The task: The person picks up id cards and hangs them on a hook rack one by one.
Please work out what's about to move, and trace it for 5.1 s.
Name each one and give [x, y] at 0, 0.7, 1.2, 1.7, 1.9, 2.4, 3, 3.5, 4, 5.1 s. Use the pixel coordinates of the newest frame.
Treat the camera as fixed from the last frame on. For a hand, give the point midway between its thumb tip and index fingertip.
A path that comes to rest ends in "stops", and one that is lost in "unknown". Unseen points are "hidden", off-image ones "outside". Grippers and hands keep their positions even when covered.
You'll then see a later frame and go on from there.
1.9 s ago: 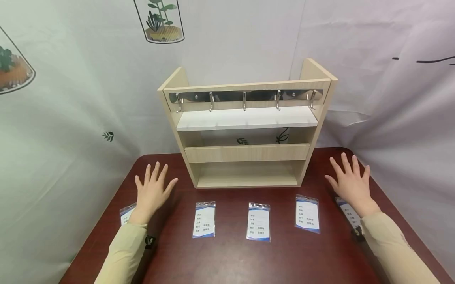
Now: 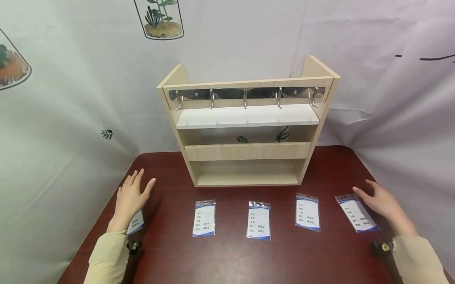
white and blue ID card in clear sleeve: [357, 213] [357, 213] [357, 214] [356, 214] [356, 214] [357, 213] [356, 208] [354, 198] [351, 176] [316, 132]
left hand: [141, 176] [148, 170] [157, 160] [165, 153] [168, 150] [174, 144] [179, 142] [180, 141] [180, 142] [177, 145]
right hand: [364, 185] [361, 203] [357, 205] unknown

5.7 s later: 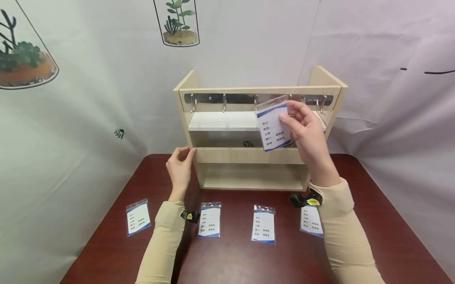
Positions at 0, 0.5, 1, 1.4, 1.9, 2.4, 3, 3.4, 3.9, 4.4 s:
white and blue ID card in clear sleeve: [274, 125] [240, 121] [208, 122] [193, 129] [190, 132] [190, 135] [191, 135] [192, 135] [191, 133] [194, 131]
right hand: [281, 109] [249, 108] [217, 112] [199, 117] [195, 121] [195, 123] [196, 122] [196, 123] [197, 125] [200, 128]

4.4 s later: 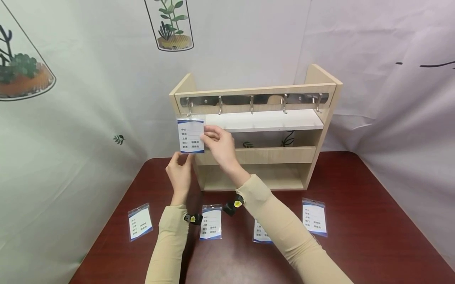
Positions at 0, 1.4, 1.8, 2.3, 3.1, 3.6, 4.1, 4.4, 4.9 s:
right hand: [197, 131] [212, 140] [230, 139] [253, 140] [294, 154] [305, 172] [315, 189] [319, 195] [317, 204]

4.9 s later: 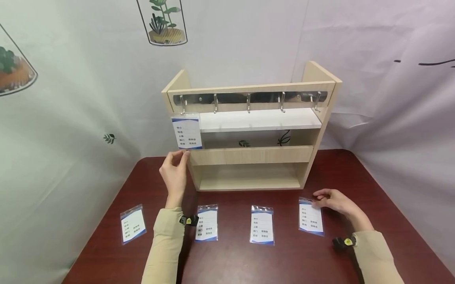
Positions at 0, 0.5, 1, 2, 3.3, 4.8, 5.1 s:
white and blue ID card in clear sleeve: [311, 216] [311, 217] [311, 217] [311, 220] [312, 212] [309, 196] [308, 194]
right hand: [314, 204] [313, 208] [313, 208] [312, 210] [317, 202] [315, 181] [314, 180]

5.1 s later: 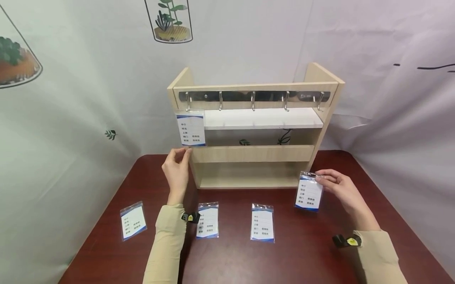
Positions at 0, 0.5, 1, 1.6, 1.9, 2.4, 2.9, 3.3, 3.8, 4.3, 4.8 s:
white and blue ID card in clear sleeve: [309, 192] [305, 187] [300, 174] [289, 165] [285, 164] [282, 163] [281, 163] [280, 163] [266, 157] [248, 145] [245, 143]
right hand: [315, 178] [310, 173] [306, 160] [297, 149] [293, 147] [290, 146] [289, 147] [288, 146] [273, 138] [254, 125] [250, 121]

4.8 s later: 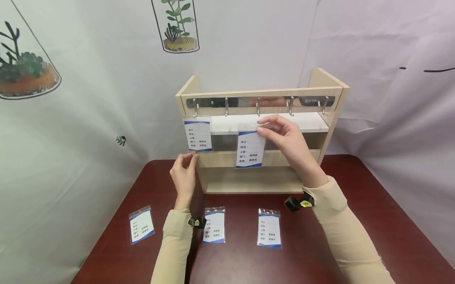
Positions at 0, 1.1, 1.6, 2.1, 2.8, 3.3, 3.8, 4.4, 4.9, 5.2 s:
white and blue ID card in clear sleeve: [251, 147] [233, 134] [230, 136] stops
right hand: [256, 126] [234, 111] [230, 113] [225, 115] stops

